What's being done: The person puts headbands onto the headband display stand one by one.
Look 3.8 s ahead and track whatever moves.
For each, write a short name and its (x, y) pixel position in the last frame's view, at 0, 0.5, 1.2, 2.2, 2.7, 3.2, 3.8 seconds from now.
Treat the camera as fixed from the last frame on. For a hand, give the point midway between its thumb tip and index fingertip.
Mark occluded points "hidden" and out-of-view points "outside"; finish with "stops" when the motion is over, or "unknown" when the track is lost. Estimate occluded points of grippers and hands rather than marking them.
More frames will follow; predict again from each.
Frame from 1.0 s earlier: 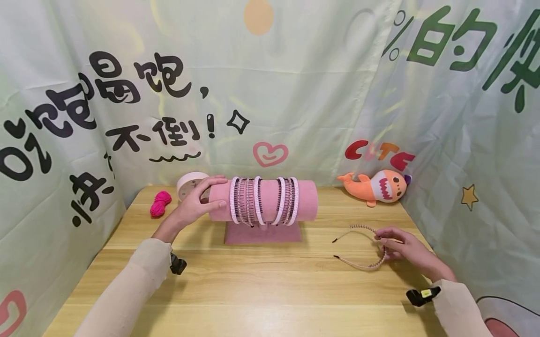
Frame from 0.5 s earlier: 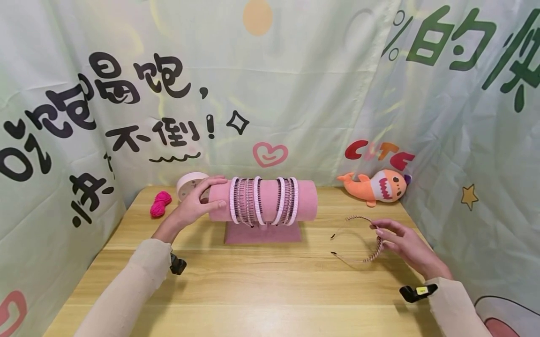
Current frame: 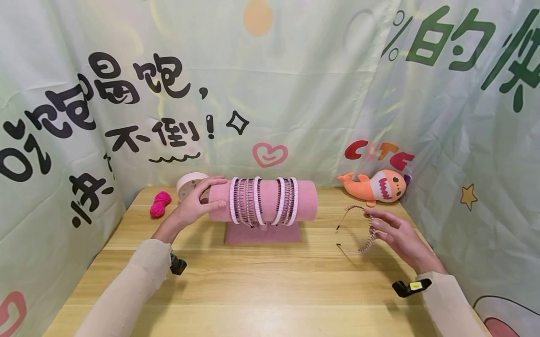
thin beaded metal headband: (364, 231) (351, 217) (332, 203) (314, 200) (311, 200) (309, 200) (302, 200)
right hand: (374, 218) (361, 206) (340, 194) (321, 189) (321, 188) (318, 189) (311, 190)

